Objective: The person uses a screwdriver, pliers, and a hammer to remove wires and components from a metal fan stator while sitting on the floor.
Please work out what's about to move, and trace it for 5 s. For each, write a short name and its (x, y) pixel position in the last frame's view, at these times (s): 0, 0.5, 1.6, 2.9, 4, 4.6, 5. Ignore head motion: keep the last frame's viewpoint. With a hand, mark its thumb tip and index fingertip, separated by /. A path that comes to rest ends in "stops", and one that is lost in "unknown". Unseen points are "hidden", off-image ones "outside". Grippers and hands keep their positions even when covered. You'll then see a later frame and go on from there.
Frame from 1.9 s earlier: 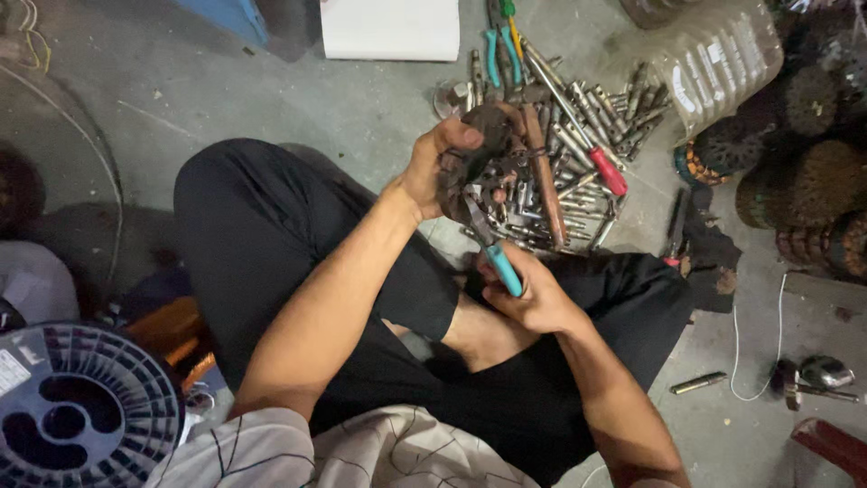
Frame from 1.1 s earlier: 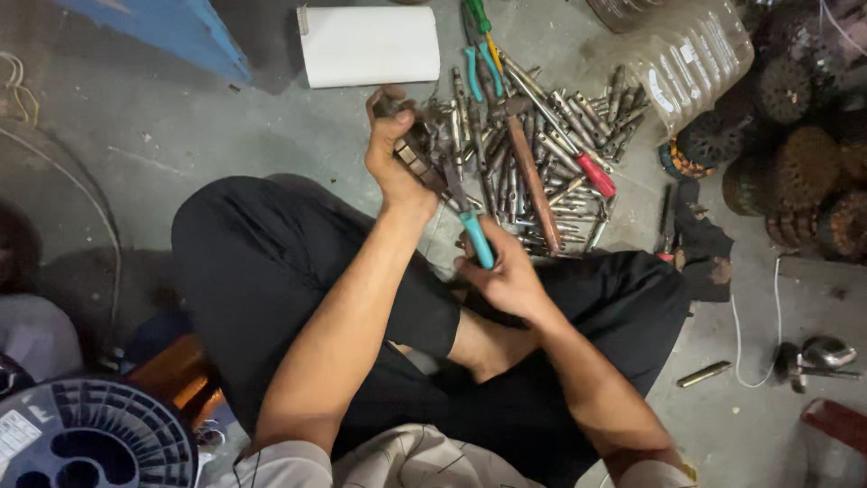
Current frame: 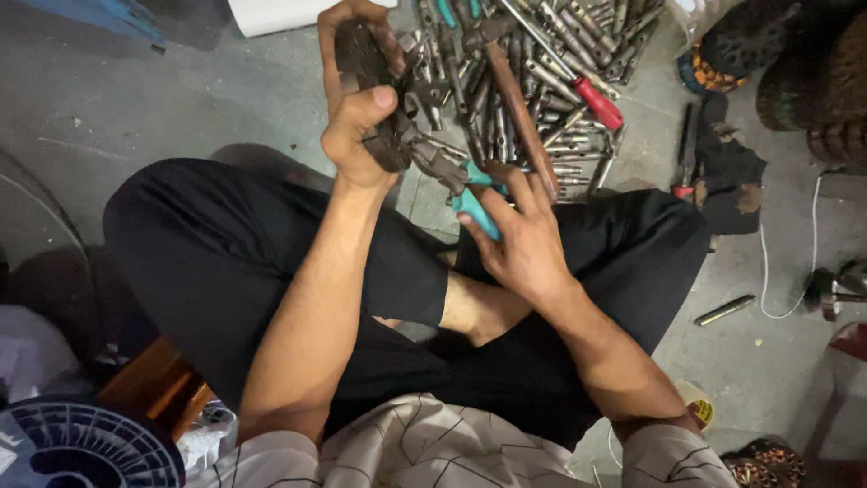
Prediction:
round slotted metal fan stator: (371, 92) (380, 83) (387, 85) (387, 96) (415, 117) (395, 136) (399, 137)
teal-handled pliers: (467, 190) (462, 194) (464, 201) (461, 200) (471, 198) (478, 170) (500, 155)
bent thin metal lamination sheet: (423, 84) (431, 76) hidden (430, 105) (446, 86) (428, 100) (414, 96)
left hand: (387, 108)/(371, 16) (423, 118)/(377, 19) (338, 76)/(376, 24) (316, 25)/(413, 48) (429, 98)/(415, 115) (363, 30)/(387, 83) (362, 48)/(383, 110)
right hand: (461, 219)/(470, 190) (459, 220)/(466, 192) (444, 267)/(466, 244) (454, 229)/(456, 202) (460, 221)/(464, 205) (468, 204)/(476, 192) (491, 191)/(499, 176)

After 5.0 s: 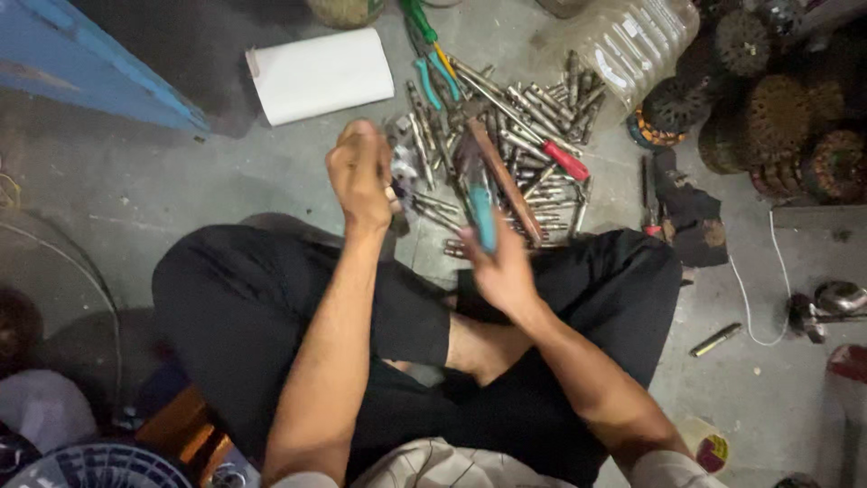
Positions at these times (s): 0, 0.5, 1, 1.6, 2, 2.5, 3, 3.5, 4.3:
round slotted metal fan stator: (392, 192) (385, 195) (387, 172) (388, 190) (376, 188) (390, 199) (422, 174) (363, 155) (326, 160)
teal-handled pliers: (480, 203) (561, 284) (435, 219) (465, 250) (430, 214) (489, 209) (513, 185) (481, 228) (429, 227)
bent thin metal lamination sheet: (402, 160) (406, 159) (404, 140) (422, 147) (403, 150) (445, 171) (484, 158) (429, 137) (379, 143)
left hand: (359, 127)/(378, 172) (331, 113)/(368, 163) (334, 108)/(364, 159) (334, 104)/(359, 157) (308, 103)/(341, 159) (313, 99)/(349, 164) (337, 123)/(404, 91) (326, 148)/(342, 74) (295, 127)/(290, 91)
right hand: (474, 234)/(480, 222) (475, 267)/(483, 258) (446, 244)/(459, 238) (468, 246)/(479, 229) (443, 239)/(456, 223) (472, 235)/(471, 247) (471, 217)/(488, 246) (461, 256)/(458, 249) (429, 260)/(432, 221)

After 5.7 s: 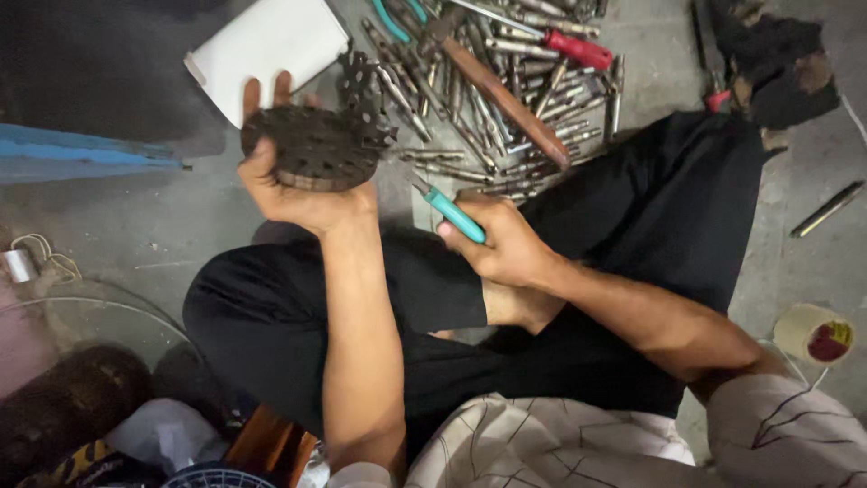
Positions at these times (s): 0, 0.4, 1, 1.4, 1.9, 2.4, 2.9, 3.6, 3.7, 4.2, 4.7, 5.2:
round slotted metal fan stator: (312, 146) (308, 162) (315, 157) (319, 149) (322, 159) (330, 157) (324, 164) (329, 164) (325, 171) (331, 166) (341, 222) (402, 224)
teal-handled pliers: (447, 209) (435, 204) (433, 206) (438, 194) (450, 239) (450, 222) (437, 225) (449, 221) (456, 226) (452, 230) (461, 285) (468, 302)
bent thin metal lamination sheet: (362, 98) (359, 129) (361, 118) (370, 104) (414, 150) (393, 148) (386, 150) (395, 160) (399, 166) (407, 166) (447, 244) (454, 279)
left hand: (266, 147)/(249, 84) (254, 145)/(254, 94) (272, 141)/(251, 93) (353, 136)/(253, 98) (311, 186)/(319, 68) (319, 162)/(283, 88) (346, 163)/(284, 115) (341, 173)/(297, 102) (338, 187)/(300, 103) (339, 189)/(305, 95) (318, 278)/(366, 146) (340, 221)/(394, 150)
right hand: (444, 235)/(454, 236) (443, 238)/(442, 212) (436, 236)/(441, 210) (438, 223)/(451, 202) (453, 275)/(459, 260) (451, 257)/(458, 243) (444, 246)/(437, 246) (450, 247)/(472, 260) (455, 260)/(479, 262) (442, 280)/(453, 259) (476, 331)/(461, 315) (485, 349)/(468, 333)

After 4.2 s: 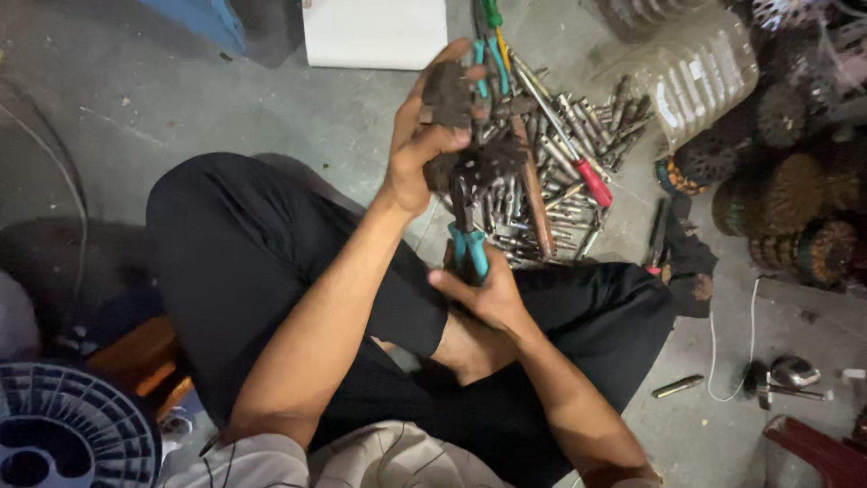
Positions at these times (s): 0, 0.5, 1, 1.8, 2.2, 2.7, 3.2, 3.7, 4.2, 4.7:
round slotted metal fan stator: (447, 119) (474, 173) (471, 208) (415, 148) (394, 134) (414, 126) (454, 108) (485, 155) (462, 123) (492, 130)
teal-handled pliers: (467, 239) (450, 291) (450, 309) (472, 269) (464, 254) (466, 228) (462, 231) (476, 266) (495, 238) (530, 234)
bent thin metal lamination sheet: (489, 163) (498, 247) (473, 281) (464, 149) (430, 141) (461, 145) (483, 133) (497, 210) (504, 182) (523, 168)
left hand: (451, 144)/(462, 46) (423, 209)/(536, 125) (429, 171)/(498, 143) (381, 79)/(418, 98) (366, 80)/(377, 59) (437, 123)/(405, 66) (488, 161)/(442, 50) (460, 175)/(526, 121) (442, 117)/(495, 74) (498, 193)/(528, 67)
right hand: (434, 277)/(452, 265) (439, 338)/(440, 317) (448, 358)/(434, 337) (504, 289)/(474, 303) (462, 283)/(448, 267) (462, 248)/(472, 235) (457, 265)/(464, 235) (449, 318)/(461, 298) (472, 297)/(469, 270) (539, 282)/(506, 272)

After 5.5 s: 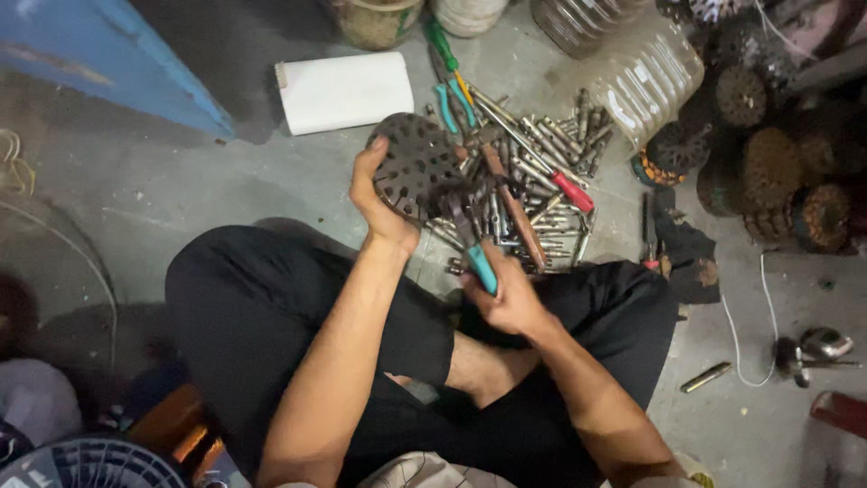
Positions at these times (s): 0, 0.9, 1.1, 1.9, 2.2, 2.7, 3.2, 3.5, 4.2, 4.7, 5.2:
round slotted metal fan stator: (413, 167) (409, 162) (365, 154) (396, 129) (417, 122) (421, 137) (420, 132) (422, 138) (391, 146) (337, 143) (386, 139)
teal-handled pliers: (475, 255) (643, 203) (688, 205) (788, 358) outside (700, 235) (674, 325) (675, 336) stops
wooden-handled hammer: (512, 203) (512, 203) (512, 203) (512, 203) (512, 203) (512, 203) (512, 203) (512, 203) (507, 180) (566, 176) (593, 201)
bent thin metal lamination sheet: (463, 201) (673, 148) (734, 133) outside hidden hidden hidden hidden hidden hidden hidden
left hand: (374, 145)/(413, 126) (363, 143)/(410, 125) (307, 140)/(359, 122) (313, 107)/(394, 67) (350, 87)/(436, 71) (361, 102)/(437, 83) (364, 106)/(429, 74) (377, 119)/(432, 79) (341, 131)/(387, 84) (297, 115)/(319, 105) (376, 106)/(365, 108)
right hand: (464, 281)/(471, 266) (626, 221)/(636, 197) (636, 222)/(645, 220) (739, 346)/(779, 325) (849, 262)/(843, 244) (712, 231)/(690, 220) (670, 319)/(679, 328) (543, 266)/(571, 230) (525, 225)/(547, 202) (560, 217)/(566, 217) (570, 236)/(558, 249)

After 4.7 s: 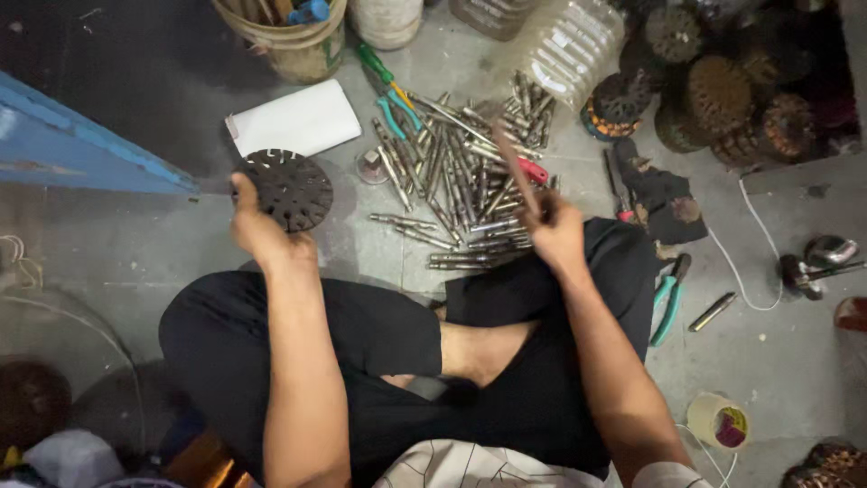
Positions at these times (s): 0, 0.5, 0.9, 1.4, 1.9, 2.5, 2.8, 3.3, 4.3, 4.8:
round slotted metal fan stator: (284, 191) (340, 176) (346, 178) (354, 179) (353, 184) (362, 187) (361, 191) (367, 190) (365, 197) (355, 187)
wooden-handled hammer: (516, 169) (533, 188) (446, 211) (413, 205) (431, 195) (426, 204) (418, 204) (439, 179) (422, 167) (415, 163)
left hand: (239, 175)/(261, 161) (322, 149)/(314, 153) (324, 155)/(320, 158) (332, 157)/(322, 162) (331, 161)/(315, 168) (334, 162)/(330, 172) (338, 162)/(326, 165) (345, 164)/(328, 166) (353, 168)/(337, 165) (334, 171)/(326, 172)
right hand: (523, 210)/(531, 209) (525, 226)/(521, 241) (459, 257)/(478, 254) (425, 238)/(444, 237) (440, 244)/(455, 249) (443, 248)/(459, 251) (437, 245)/(455, 246) (444, 237)/(454, 237) (405, 204)/(416, 209) (381, 194)/(400, 199)

